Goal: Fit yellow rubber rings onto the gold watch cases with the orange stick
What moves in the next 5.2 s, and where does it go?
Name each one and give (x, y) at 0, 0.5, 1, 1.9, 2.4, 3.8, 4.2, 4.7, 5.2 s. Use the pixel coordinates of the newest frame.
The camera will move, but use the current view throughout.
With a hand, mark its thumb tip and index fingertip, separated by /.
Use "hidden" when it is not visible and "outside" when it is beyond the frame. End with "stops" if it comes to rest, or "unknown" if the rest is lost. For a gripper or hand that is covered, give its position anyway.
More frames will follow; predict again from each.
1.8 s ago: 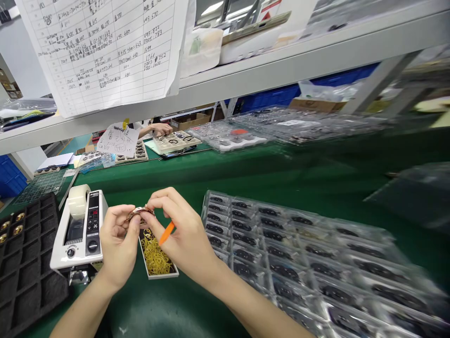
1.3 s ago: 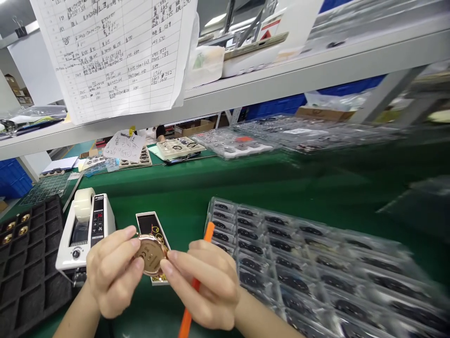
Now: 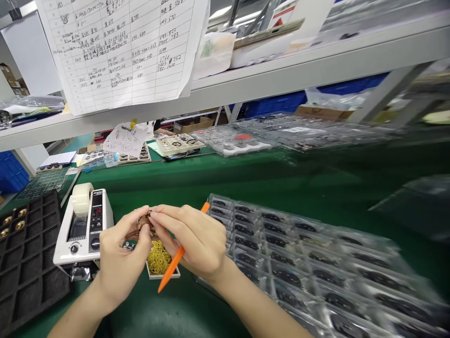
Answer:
orange stick: (182, 250) (182, 248) (182, 251) (185, 252) (178, 242) (220, 215) (192, 214) (185, 220) (180, 222)
gold watch case: (146, 223) (142, 226) (143, 227) (134, 225) (133, 221) (158, 211) (158, 229) (146, 221) (140, 219)
left hand: (146, 227)/(152, 208) (145, 228)/(155, 212) (145, 229)/(154, 213) (154, 227)/(142, 227) (146, 218)/(142, 223) (97, 274)/(98, 284) (128, 226)/(122, 243) (145, 218)/(140, 235) (142, 217)/(138, 232)
right hand: (155, 218)/(147, 219) (155, 220)/(149, 222) (156, 220)/(151, 222) (151, 224)/(156, 240) (147, 220)/(162, 238) (170, 206)/(172, 213) (167, 215)/(166, 227) (159, 217)/(160, 231) (156, 216)/(159, 231)

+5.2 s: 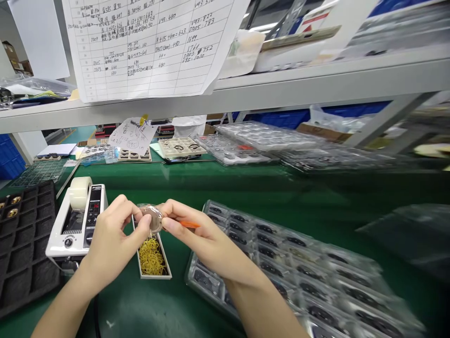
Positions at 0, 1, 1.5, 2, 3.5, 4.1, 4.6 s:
orange stick: (186, 224) (171, 208) (173, 170) (245, 186) (188, 225) (199, 237) (217, 225)
gold watch case: (150, 219) (144, 211) (227, 201) stops
gold watch case: outside outside outside (15, 205) (129, 207) (126, 204) (124, 214)
left hand: (144, 215)/(138, 230) (59, 224)/(68, 211) outside (42, 201)/(39, 198) (129, 205)/(131, 188) (136, 205)/(130, 191) (139, 208)/(134, 201)
right hand: (162, 216)/(160, 231) (149, 206)/(150, 215) (167, 172)/(169, 180) (221, 167)/(206, 194) (161, 215)/(152, 210) (171, 221)/(161, 215) (185, 209)/(173, 205)

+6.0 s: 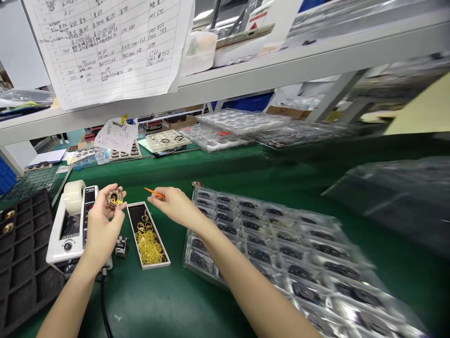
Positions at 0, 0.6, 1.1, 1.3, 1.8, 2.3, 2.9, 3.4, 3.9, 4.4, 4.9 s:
orange stick: (157, 194) (158, 228) (152, 231) (151, 231) (165, 226) (238, 223) (238, 245) (234, 245) (233, 240) (218, 222) (220, 224)
gold watch case: (115, 198) (135, 211) (138, 215) (137, 215) (135, 213) (147, 237) (147, 244) stops
left hand: (125, 205)/(120, 187) (140, 224)/(142, 198) (143, 228)/(148, 201) (144, 228)/(149, 202) (142, 228)/(145, 201) (152, 255)/(158, 222) (152, 268)/(159, 227) (151, 271)/(161, 227) (152, 273)/(162, 228) (153, 268)/(162, 228) (151, 267)/(162, 226)
right hand: (150, 198)/(158, 206) (146, 216)/(135, 219) (150, 219)/(135, 223) (149, 220)/(136, 224) (148, 215)/(149, 228) (218, 219)/(185, 230) (176, 241)/(165, 250) (175, 244)/(161, 250) (174, 239)/(165, 251) (175, 233)/(168, 246) (176, 235)/(164, 244)

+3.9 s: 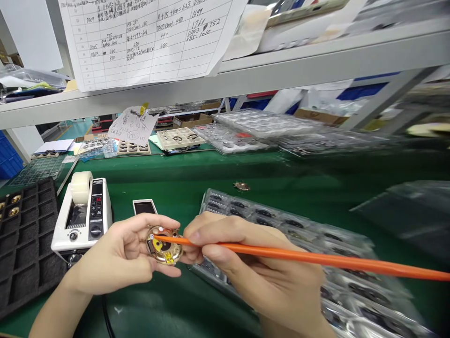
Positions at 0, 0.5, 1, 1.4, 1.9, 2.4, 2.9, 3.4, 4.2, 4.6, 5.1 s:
orange stick: (292, 255) (267, 231) (273, 234) (262, 230) (263, 231) (261, 231) (248, 225) (172, 234) (171, 248) (169, 200) (186, 185)
gold watch case: (165, 245) (166, 247) (165, 246) (165, 247) (164, 245) (165, 245) (167, 245) (151, 220) (149, 232) (122, 195) (114, 190)
left hand: (167, 276)/(185, 229) (169, 271)/(184, 229) (166, 269)/(185, 227) (167, 270)/(186, 228) (169, 269)/(184, 227) (170, 268)/(184, 228) (175, 273)/(185, 229) (158, 237)/(164, 205) (155, 239)/(165, 207) (130, 207)/(129, 180) (128, 197)/(119, 175)
right hand: (204, 245)/(190, 256) (206, 237)/(193, 250) (208, 241)/(191, 248) (207, 241)/(188, 247) (208, 241)/(189, 249) (207, 241)/(188, 251) (206, 241)/(193, 252) (166, 218)/(160, 227) (161, 227)/(160, 243) (167, 205)/(163, 207) (177, 188)/(173, 198)

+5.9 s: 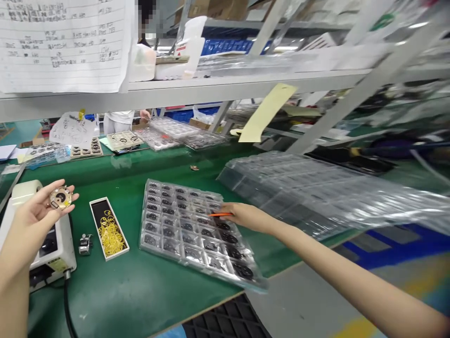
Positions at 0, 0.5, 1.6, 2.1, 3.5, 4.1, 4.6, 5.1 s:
orange stick: (223, 214) (210, 204) (118, 195) (110, 200) (119, 227) (118, 227) (113, 221) (124, 224)
gold watch case: (60, 198) (70, 203) (93, 206) (90, 204) (89, 213) (88, 213) (88, 207) (86, 216)
round dark watch cover: hidden hidden (92, 206) (90, 201) (90, 210) (89, 211) (88, 205) (85, 215)
left hand: (71, 202)/(65, 182) (78, 208)/(77, 184) (98, 217)/(100, 189) (93, 203)/(95, 191) (95, 213)/(97, 202) (92, 215)/(97, 202) (92, 208)/(92, 210) (100, 214)/(88, 219)
right hand: (220, 210)/(219, 220) (204, 194)/(205, 206) (99, 200)/(101, 211) (98, 199)/(104, 205) (101, 210)/(93, 210) (100, 210)/(93, 211) (96, 205)/(91, 207) (98, 209)/(100, 219)

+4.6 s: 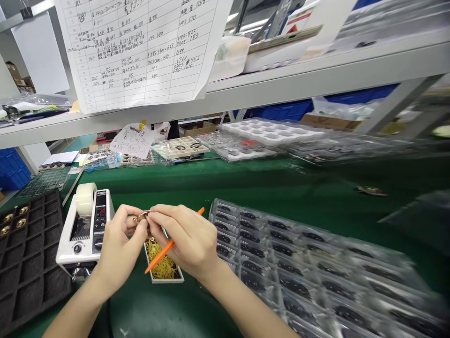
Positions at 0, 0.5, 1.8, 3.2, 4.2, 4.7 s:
orange stick: (173, 242) (188, 251) (180, 230) (230, 210) (194, 214) (192, 219)
gold watch case: (143, 218) (140, 228) (139, 217) (175, 198) (157, 226) (154, 224)
round dark watch cover: (143, 216) (140, 226) (139, 216) (175, 198) (157, 226) (154, 224)
left hand: (147, 220)/(146, 222) (156, 229)/(141, 230) (147, 213)/(147, 224) (101, 269)/(103, 277) (149, 220)/(147, 239) (144, 220)/(143, 237)
right hand: (152, 218)/(148, 220) (155, 224)/(156, 236) (150, 214)/(163, 234) (184, 205)/(187, 217) (169, 220)/(172, 233) (167, 221)/(171, 235)

